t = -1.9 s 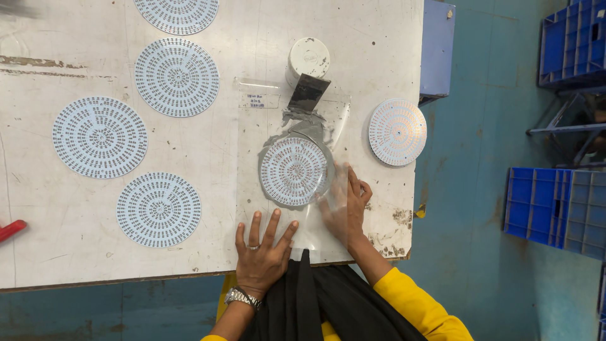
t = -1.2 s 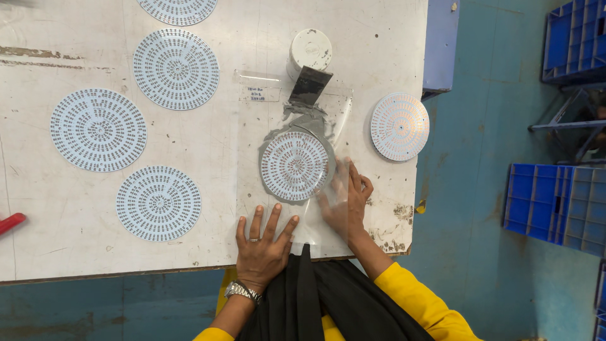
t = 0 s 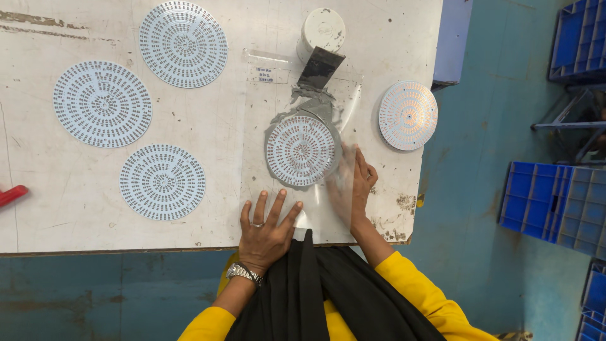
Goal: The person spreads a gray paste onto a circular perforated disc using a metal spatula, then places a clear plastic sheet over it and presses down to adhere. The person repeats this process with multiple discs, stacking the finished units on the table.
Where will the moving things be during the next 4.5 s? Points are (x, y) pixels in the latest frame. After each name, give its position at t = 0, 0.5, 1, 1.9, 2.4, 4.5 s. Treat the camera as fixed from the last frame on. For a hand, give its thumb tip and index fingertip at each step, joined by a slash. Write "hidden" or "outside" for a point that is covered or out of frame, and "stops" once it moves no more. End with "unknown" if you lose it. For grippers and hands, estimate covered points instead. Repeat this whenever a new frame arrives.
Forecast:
right hand: (328, 174)/(340, 150) (329, 173)/(339, 151) (328, 174)/(337, 152) (328, 174)/(337, 150) (327, 174)/(337, 151) (337, 79)/(345, 67)

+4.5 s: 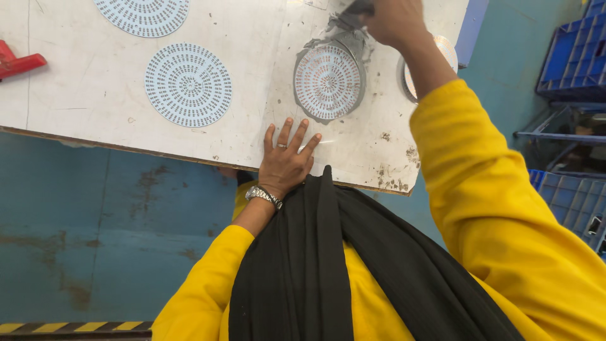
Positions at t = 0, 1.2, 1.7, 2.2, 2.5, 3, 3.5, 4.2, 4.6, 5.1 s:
dark metal spatula: (354, 13) (320, 50) (324, 108) (336, 77) (340, 100) (346, 94) (344, 76) (362, 89) (361, 91) (358, 86)
right hand: (366, 21)/(375, 11) (322, 61)/(304, 63) (325, 113)/(315, 111) (348, 83)/(325, 73) (354, 104)/(333, 96) (351, 102)/(348, 97) (347, 83)/(352, 74) (373, 88)/(365, 85) (375, 89)/(367, 86) (375, 80)/(363, 82)

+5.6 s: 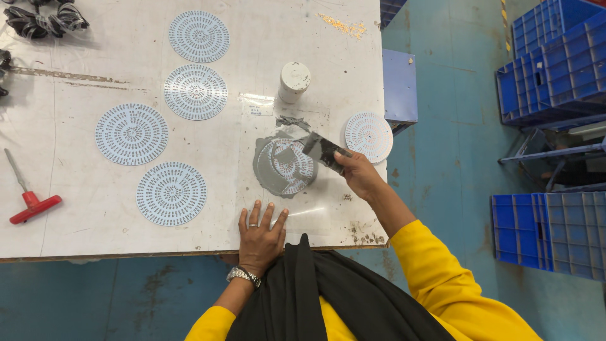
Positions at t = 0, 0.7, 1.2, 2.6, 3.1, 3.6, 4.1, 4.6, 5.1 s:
dark metal spatula: (325, 152) (324, 151) (303, 152) (299, 189) (284, 139) (300, 149) (310, 184) (281, 147) (303, 183)
right hand: (336, 155)/(328, 155) (332, 158)/(327, 152) (312, 152)/(312, 153) (302, 192)/(300, 193) (287, 144)/(278, 147) (317, 153)/(306, 157) (319, 191)/(311, 190) (287, 141)/(276, 144) (304, 191)/(303, 191)

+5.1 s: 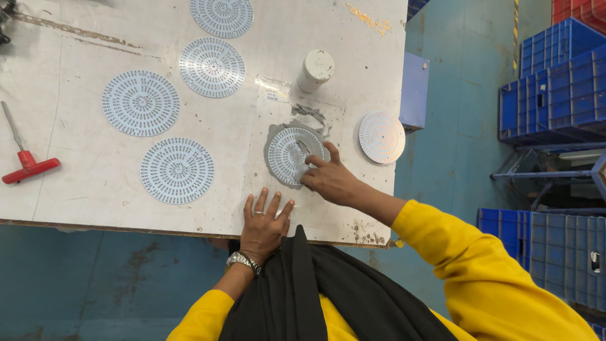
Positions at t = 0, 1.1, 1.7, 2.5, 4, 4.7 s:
dark metal spatula: (311, 176) (319, 175) (307, 156) (295, 142) (312, 173) (317, 130)
right hand: (310, 184)/(309, 184) (329, 172)/(316, 175) (313, 165)/(299, 165) (300, 147)/(287, 147) (322, 185)/(314, 186) (326, 134)/(310, 129)

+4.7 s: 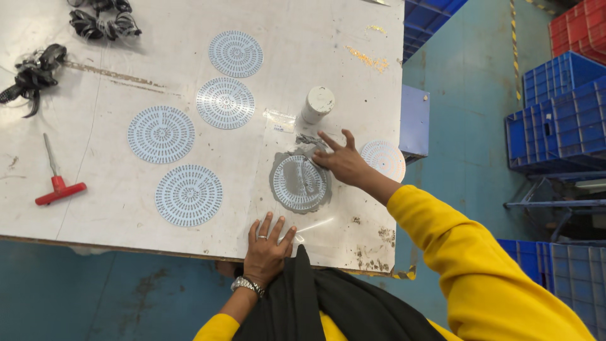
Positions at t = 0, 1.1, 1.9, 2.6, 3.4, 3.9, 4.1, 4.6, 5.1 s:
dark metal spatula: (320, 158) (332, 164) (289, 156) (321, 201) (326, 193) (310, 158) (332, 175) (325, 130) (315, 128)
clear plastic stencil sheet: (300, 183) (299, 182) (301, 184) (301, 182) (300, 182) (301, 181) (301, 181) (301, 181) (306, 169)
left hand: (290, 242)/(292, 227) (289, 241)/(292, 227) (290, 242)/(293, 226) (291, 242)/(293, 226) (290, 242)/(293, 226) (291, 242)/(293, 226) (291, 242)/(293, 227) (291, 241)/(294, 226) (300, 219)/(304, 207)
right hand: (329, 162)/(314, 157) (347, 169)/(328, 175) (299, 159)/(284, 161) (327, 206)/(324, 207) (332, 198)/(326, 201) (314, 166)/(309, 171) (339, 179)/(329, 184) (330, 134)/(319, 94) (381, 158)/(379, 149)

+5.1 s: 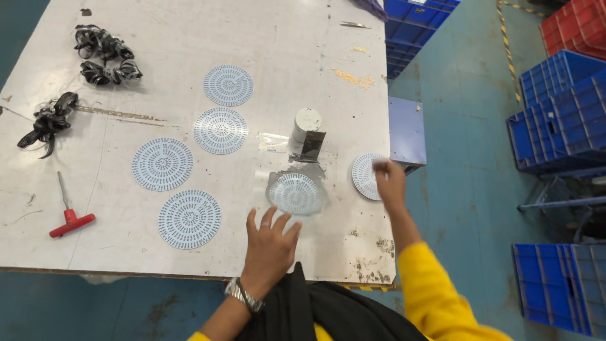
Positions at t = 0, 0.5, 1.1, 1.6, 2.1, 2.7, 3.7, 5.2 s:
clear plastic stencil sheet: (297, 187) (311, 169) (291, 179) (292, 188) (289, 192) (287, 193) (299, 187) (308, 179)
white patterned circular disc: (295, 196) (290, 205) (314, 252) (311, 248) (315, 274) (333, 279) (348, 101) (348, 101)
white patterned circular disc: (373, 176) (373, 176) (373, 176) (373, 176) (373, 176) (373, 176) (370, 180) (327, 217)
left hand: (295, 235)/(298, 223) (301, 167)/(301, 167) (275, 206)/(276, 202) (284, 218)/(285, 213) (277, 224)/(279, 219) (274, 234)/(279, 227) (275, 231)/(279, 222) (291, 206)/(293, 199)
right hand: (374, 170)/(371, 162) (267, 183)/(269, 162) (370, 273)/(340, 256) (313, 225)/(316, 215) (358, 289)/(366, 280) (350, 304)/(348, 295) (379, 175)/(385, 170) (327, 250)/(351, 222)

